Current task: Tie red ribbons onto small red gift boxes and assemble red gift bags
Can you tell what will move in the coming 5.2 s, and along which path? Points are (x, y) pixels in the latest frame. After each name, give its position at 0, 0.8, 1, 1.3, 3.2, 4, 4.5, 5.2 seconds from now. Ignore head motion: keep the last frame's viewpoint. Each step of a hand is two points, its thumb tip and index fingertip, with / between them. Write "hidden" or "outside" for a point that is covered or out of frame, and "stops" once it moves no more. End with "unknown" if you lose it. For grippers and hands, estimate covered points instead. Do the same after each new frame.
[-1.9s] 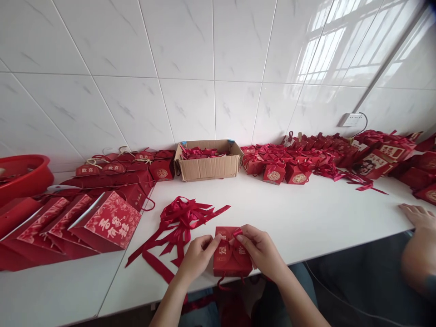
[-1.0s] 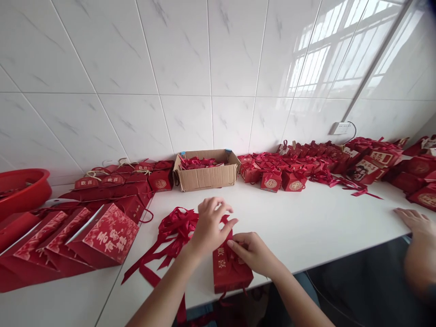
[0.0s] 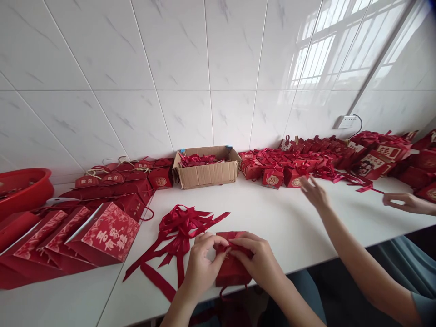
small red gift box with gold characters: (232, 262) (233, 258) (234, 259) (235, 259) (238, 269) (238, 268) (240, 267) (239, 262)
red satin ribbon: (232, 245) (234, 240) (235, 241) (236, 245) (231, 257) (231, 259) (239, 257) (242, 255)
left hand: (223, 248)/(227, 248) (227, 249)/(229, 245) (226, 248)/(228, 253) (226, 247)/(227, 252) (230, 244)/(239, 246) (229, 254)/(238, 257) (239, 249)/(242, 250) (242, 254)/(238, 254)
right hand: (232, 249)/(226, 245) (233, 246)/(229, 253) (236, 253)/(229, 256) (245, 244)/(241, 237) (246, 265)/(227, 264) (247, 265)/(227, 266) (252, 254)/(241, 254) (255, 243)/(259, 240)

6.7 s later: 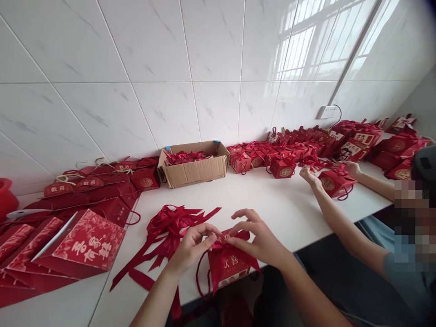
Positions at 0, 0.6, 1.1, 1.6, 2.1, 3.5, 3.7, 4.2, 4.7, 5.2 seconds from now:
small red gift box with gold characters: (229, 259) (226, 260) (226, 252) (239, 215) (266, 169) stops
red satin ribbon: (222, 243) (216, 246) (221, 244) (235, 207) (268, 161) stops
small red gift box with round gold emblem: (146, 180) (146, 180) (146, 180) (146, 180) (146, 180) (146, 180) (146, 180) (147, 181) (140, 184) (213, 229)
long red satin ribbon: hidden hidden hidden hidden (173, 270) (230, 244) (229, 258) (236, 261) (232, 264) (226, 283)
left hand: (217, 234)/(219, 237) (216, 235)/(218, 234) (215, 240)/(216, 221) (199, 251)/(190, 229) (177, 258)/(169, 256) (159, 263)/(159, 259) (158, 194)/(152, 196) (147, 176)/(139, 173) (123, 174)/(121, 173) (216, 231)/(216, 237)
right hand: (231, 238)/(229, 237) (225, 247)/(227, 250) (239, 233)/(233, 228) (236, 232)/(257, 201) (249, 225)/(254, 214) (285, 217)/(279, 218) (277, 223)/(274, 224) (271, 225)/(270, 225) (273, 224)/(271, 227) (278, 247)/(284, 277)

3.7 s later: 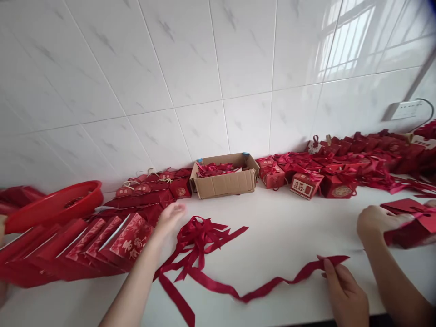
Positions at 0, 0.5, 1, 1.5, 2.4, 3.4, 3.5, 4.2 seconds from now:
small red gift box with round gold emblem: (180, 189) (182, 188) (175, 193) (237, 253) (244, 258) (239, 255) (239, 264) (248, 281)
long red satin ribbon: (255, 292) (267, 298) (262, 300) outside outside (266, 277) (251, 254) outside
left hand: (188, 204)/(184, 205) (182, 184)/(176, 181) (163, 184)/(162, 183) (240, 257)/(240, 264) (235, 251)/(248, 249) (227, 244)/(229, 241) (222, 241)/(225, 236) (222, 245)/(226, 253)
right hand: (323, 261)/(318, 259) (314, 261)/(313, 261) (317, 261)/(315, 263) (325, 305)/outside (251, 256)/(261, 292) (328, 275)/(316, 294) (273, 241)/(268, 257) (236, 248)/(235, 261)

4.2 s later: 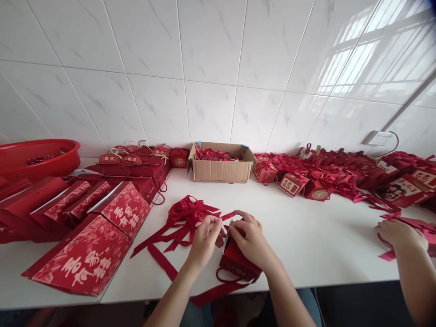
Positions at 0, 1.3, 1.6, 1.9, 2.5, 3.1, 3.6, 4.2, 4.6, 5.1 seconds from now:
small red gift box with round gold emblem: (241, 253) (243, 247) (243, 247) (242, 247) (242, 245) (243, 245) (244, 247) (257, 259) (256, 262) (255, 262)
long red satin ribbon: (219, 289) (257, 246) (259, 244) (257, 241) (258, 246) (259, 239) (259, 235) (270, 232) (269, 229) (268, 182)
left hand: (222, 221)/(222, 229) (232, 229)/(225, 240) (231, 234)/(226, 240) (229, 232)/(224, 237) (219, 246)/(224, 253) (204, 217)/(205, 214) unknown
right hand: (232, 226)/(229, 237) (268, 257)/(266, 267) (272, 243)/(273, 257) (268, 236)/(273, 250) (269, 254)/(257, 259) (294, 244)/(289, 239) (318, 234)/(314, 227) (291, 191)/(283, 196) (283, 192)/(280, 204) (272, 188)/(266, 191)

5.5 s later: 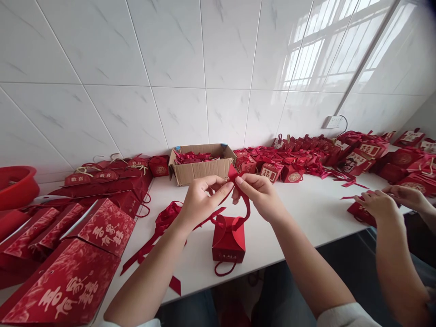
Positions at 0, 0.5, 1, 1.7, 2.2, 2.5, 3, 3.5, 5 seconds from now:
long red satin ribbon: (234, 180) (234, 189) (228, 203) (233, 207) (231, 229) (231, 229) (232, 232) (233, 235) (235, 227)
left hand: (234, 183)/(232, 192) (233, 186)/(229, 189) (224, 197)/(225, 205) (196, 218)/(195, 202) (196, 231)/(195, 228) (221, 230)/(218, 221) (222, 231)/(212, 234) (220, 236)/(211, 234) (232, 225)/(231, 228)
right hand: (236, 179)/(235, 194) (231, 184)/(232, 198) (238, 203)/(229, 206) (281, 207)/(274, 204) (272, 226)/(270, 220) (240, 227)/(248, 233) (245, 228)/(256, 239) (253, 242)/(250, 244) (239, 231)/(232, 236)

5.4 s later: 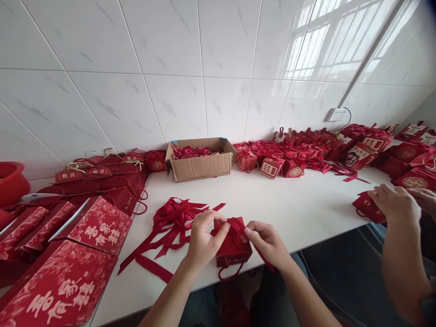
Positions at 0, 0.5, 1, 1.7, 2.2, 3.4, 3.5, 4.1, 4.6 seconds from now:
long red satin ribbon: (235, 229) (234, 227) (234, 227) (233, 226) (231, 226) (231, 234) (231, 232) (230, 234) (222, 244)
left hand: (226, 222)/(225, 226) (216, 226)/(215, 223) (215, 232)/(215, 235) (230, 222)/(226, 222) (226, 234)/(227, 232) (225, 233)/(229, 235) (225, 232)/(230, 234) (223, 234)/(231, 226) (214, 232)/(220, 236)
right hand: (246, 229)/(246, 242) (237, 226)/(235, 233) (236, 222)/(235, 229) (232, 226)/(232, 239) (234, 227)/(234, 226) (236, 235)/(228, 238) (240, 235)/(233, 236) (239, 230)/(229, 226) (246, 243)/(221, 244)

